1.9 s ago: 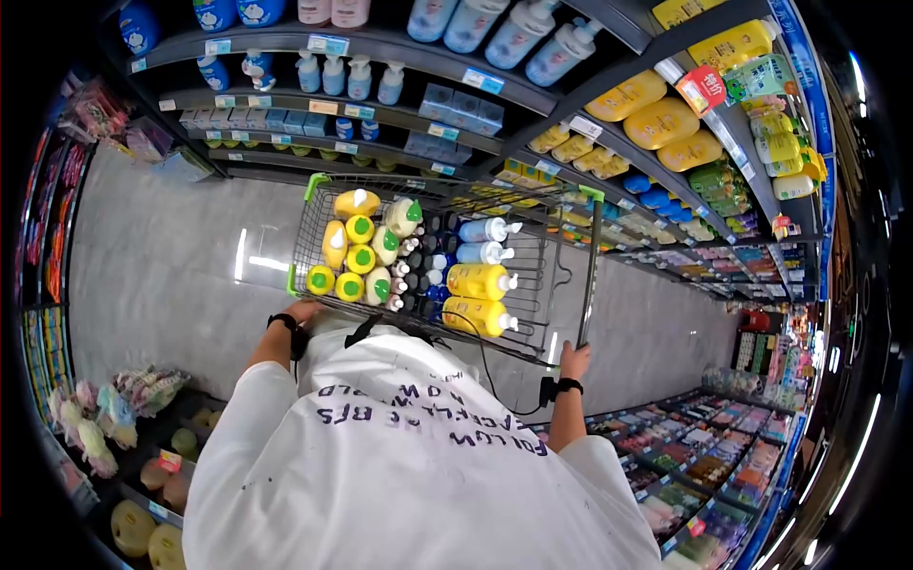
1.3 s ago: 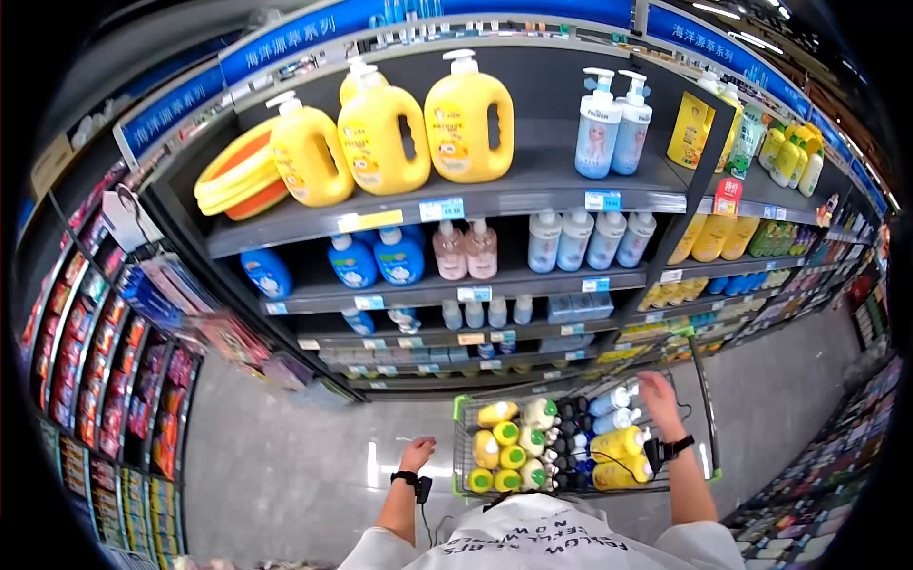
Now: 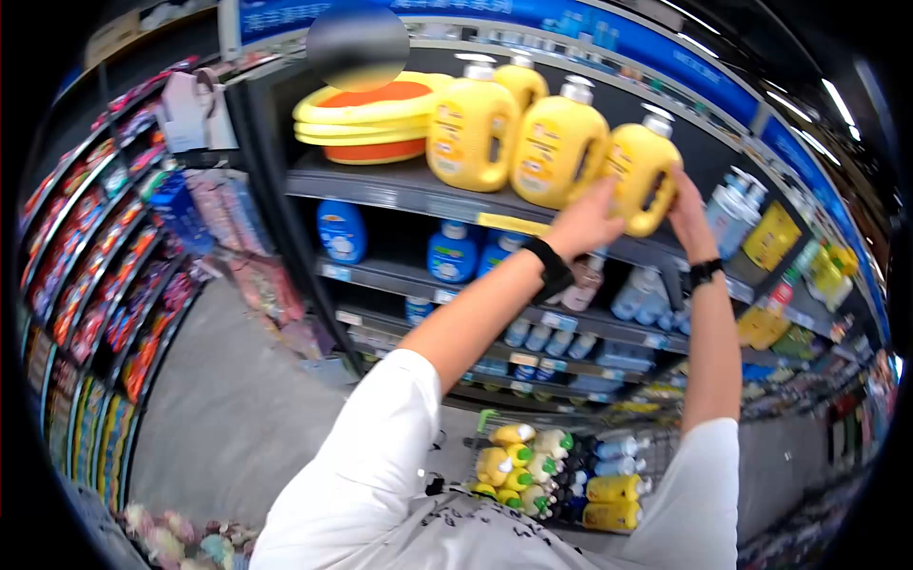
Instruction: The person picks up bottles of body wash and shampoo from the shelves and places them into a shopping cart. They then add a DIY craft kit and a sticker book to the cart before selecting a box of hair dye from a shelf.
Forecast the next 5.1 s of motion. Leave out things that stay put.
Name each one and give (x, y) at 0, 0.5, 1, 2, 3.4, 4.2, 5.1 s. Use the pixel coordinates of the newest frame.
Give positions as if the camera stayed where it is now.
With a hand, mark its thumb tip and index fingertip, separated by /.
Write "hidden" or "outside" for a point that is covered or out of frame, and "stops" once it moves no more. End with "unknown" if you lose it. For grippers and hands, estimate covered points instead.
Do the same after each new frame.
large yellow pump jug with handle: (638, 177) (692, 195) (599, 484) (602, 503) stops
large yellow pump jug with handle: (559, 148) (559, 148) (559, 148) hidden (563, 150) (583, 334) (607, 463)
left hand: (620, 218)/(611, 174) (670, 237)/(664, 179) (593, 483)/(616, 458) (604, 497)/(617, 484) (535, 201)/(519, 153) (588, 361)/(600, 263) (616, 463)/(633, 456)
right hand: (675, 160)/(661, 164) (715, 202)/(704, 207) (609, 490)/(612, 484) (613, 512)/(619, 509) (588, 143)/(589, 141) (601, 368)/(614, 354) (615, 478)/(620, 477)

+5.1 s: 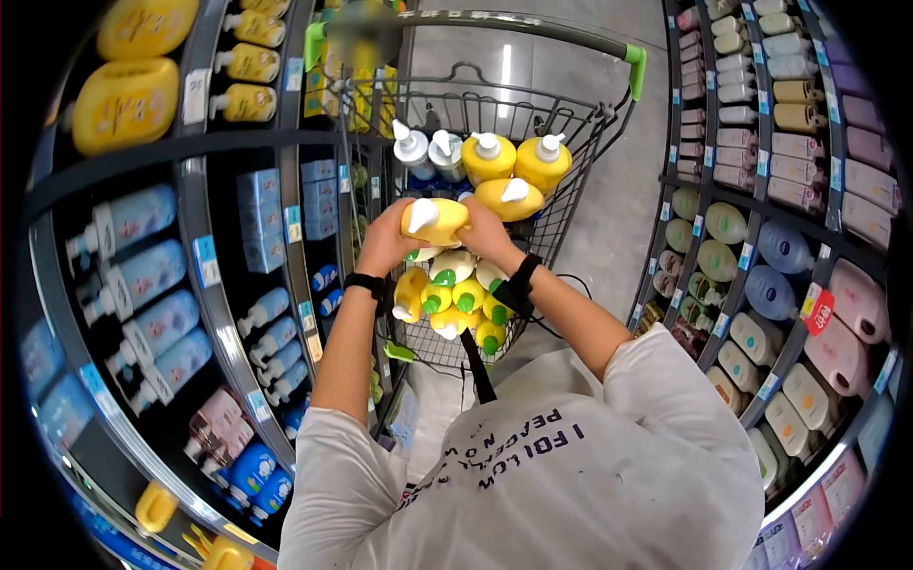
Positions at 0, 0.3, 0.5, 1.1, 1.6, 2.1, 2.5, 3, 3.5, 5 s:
wire shopping cart with green corners: (478, 214) (478, 214) (478, 214) (478, 214) (454, 202) (464, 204) (465, 197) (476, 221) (477, 269) (464, 473)
large yellow pump jug with handle: (434, 219) (442, 197) (443, 200) stops
left hand: (427, 240)/(416, 199) (428, 202)/(412, 169) (428, 204)/(408, 176) (495, 373)/(489, 359) (512, 362)/(501, 347) (521, 346)/(515, 341) (532, 338)/(519, 335) (546, 354)/(530, 353) (546, 398)/(530, 394) (512, 477)/(507, 470)
right hand: (458, 225)/(458, 204) (469, 232)/(470, 205) (470, 238)/(470, 222) (484, 298)/(490, 291) (607, 261)/(609, 260) (624, 78)/(614, 59) (543, 35)/(554, 26) (541, 53)/(558, 47) (563, 128)/(561, 88) (470, 457)/(475, 444)

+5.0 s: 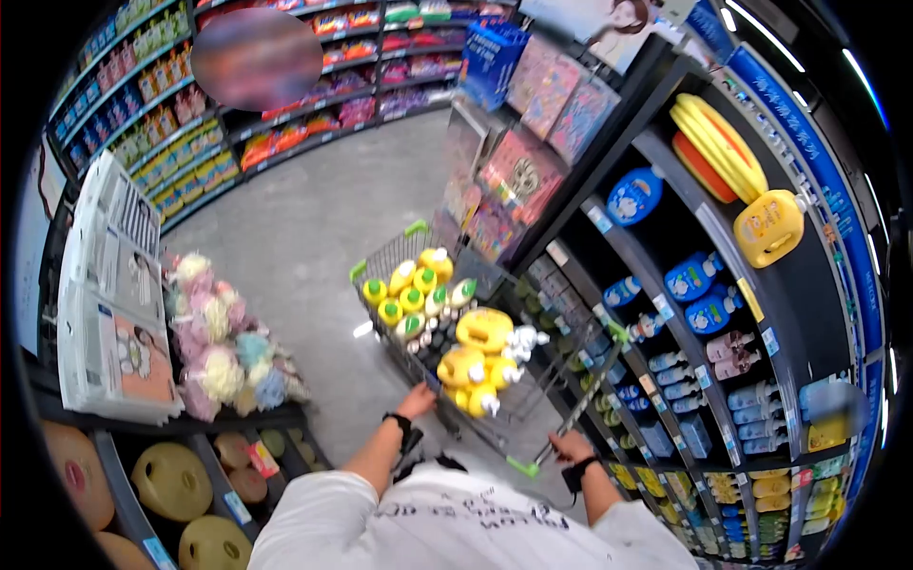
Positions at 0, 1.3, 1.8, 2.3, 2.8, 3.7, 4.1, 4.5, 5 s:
wire shopping cart with green corners: (471, 342) (420, 279) (413, 271) stops
blue DIY craft kit box: (488, 67) (488, 67) (488, 67) (480, 50) (439, 69) (390, 259) (399, 280) (398, 284) (380, 234)
left hand: (435, 389)/(436, 383) (313, 217)/(307, 221) (424, 55)/(432, 47) (456, 51)/(461, 34) (405, 73)/(414, 57) (388, 239)/(402, 236) (373, 284)/(390, 281) (376, 280)/(385, 285) (381, 187)/(386, 192)
right hand: (549, 432)/(559, 450) (498, 366)/(506, 380) (483, 82)/(499, 75) (475, 65)/(508, 50) (440, 87)/(463, 79) (395, 274)/(407, 278) (388, 287)/(393, 293) (390, 289)/(398, 301) (474, 331)/(475, 331)

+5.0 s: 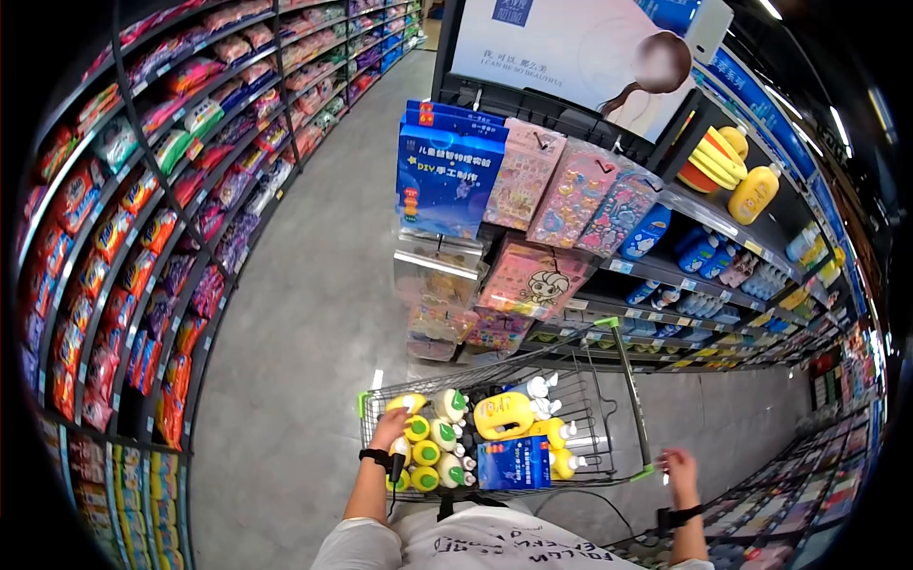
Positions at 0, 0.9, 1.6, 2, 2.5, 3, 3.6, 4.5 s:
blue DIY craft kit box: (447, 178) (459, 164) (499, 174) (497, 372) (519, 461) (509, 463) (499, 462) (499, 462)
left hand: (405, 411)/(409, 406) (416, 174)/(400, 139) (415, 199)/(391, 155) (447, 390)/(440, 359) (488, 446)/(492, 424) (499, 481)/(490, 464) (468, 475)/(465, 474) (480, 492)/(453, 488)
right hand: (665, 451)/(661, 449) (485, 191)/(497, 154) (520, 213)/(542, 147) (491, 415)/(494, 392) (518, 475)/(520, 474) (525, 484)/(527, 482) (624, 508)/(619, 510) (634, 434)/(635, 428)

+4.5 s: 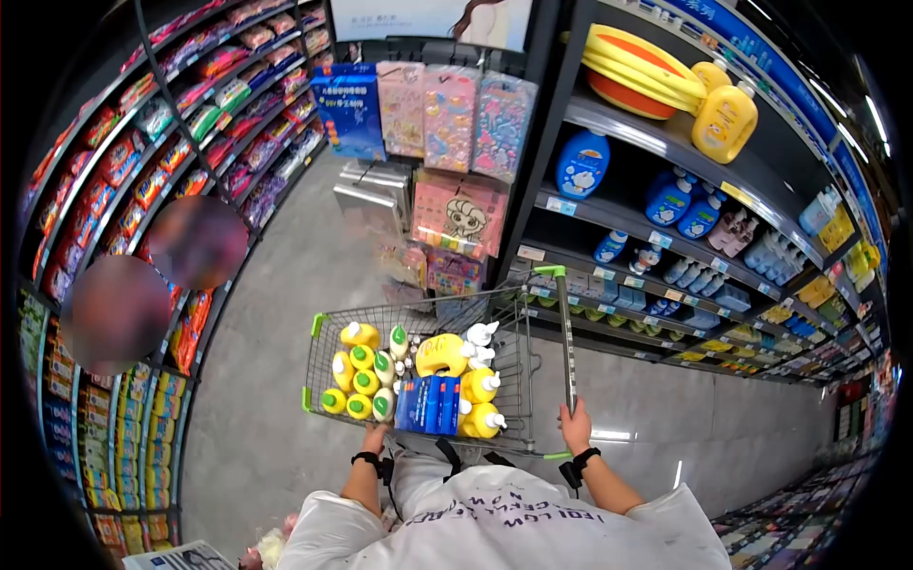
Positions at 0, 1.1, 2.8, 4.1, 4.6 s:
left hand: (388, 422)/(372, 417) (370, 408)/(372, 407) (204, 382)/(203, 387) unknown
right hand: (562, 402)/(569, 397) (560, 416)/(565, 419) (415, 441)/(419, 444) unknown

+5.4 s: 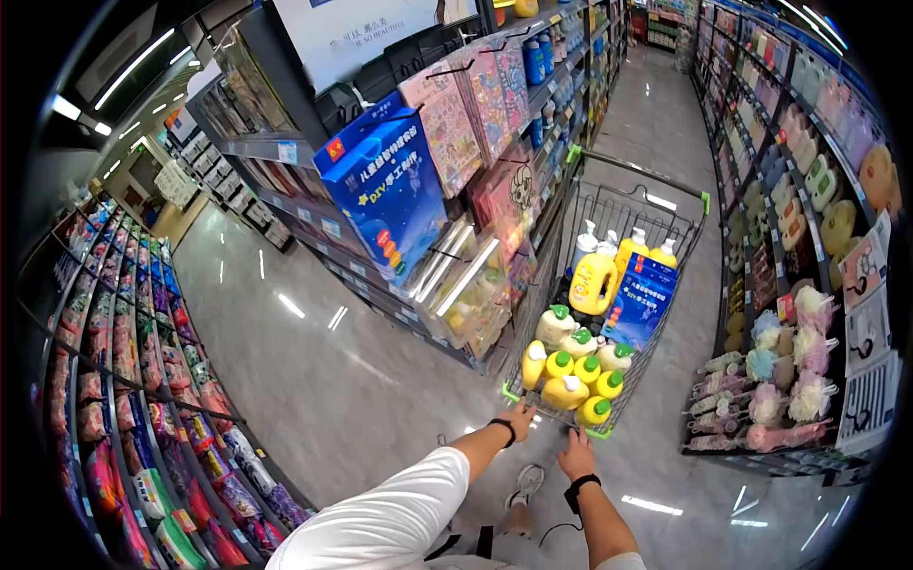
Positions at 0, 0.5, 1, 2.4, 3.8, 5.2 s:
wire shopping cart with green corners: (606, 306) (599, 314) (593, 370) (530, 508) stops
left hand: (522, 426)/(534, 403) (518, 443)/(528, 414) (436, 479)/(441, 458) (271, 482)/(275, 482) (370, 270)/(383, 237) (374, 256)/(389, 231)
right hand: (561, 451)/(576, 428) (567, 453)/(581, 433) (542, 496)/(551, 489) (401, 513)/(411, 512) (386, 284)/(415, 271) (392, 262)/(403, 240)

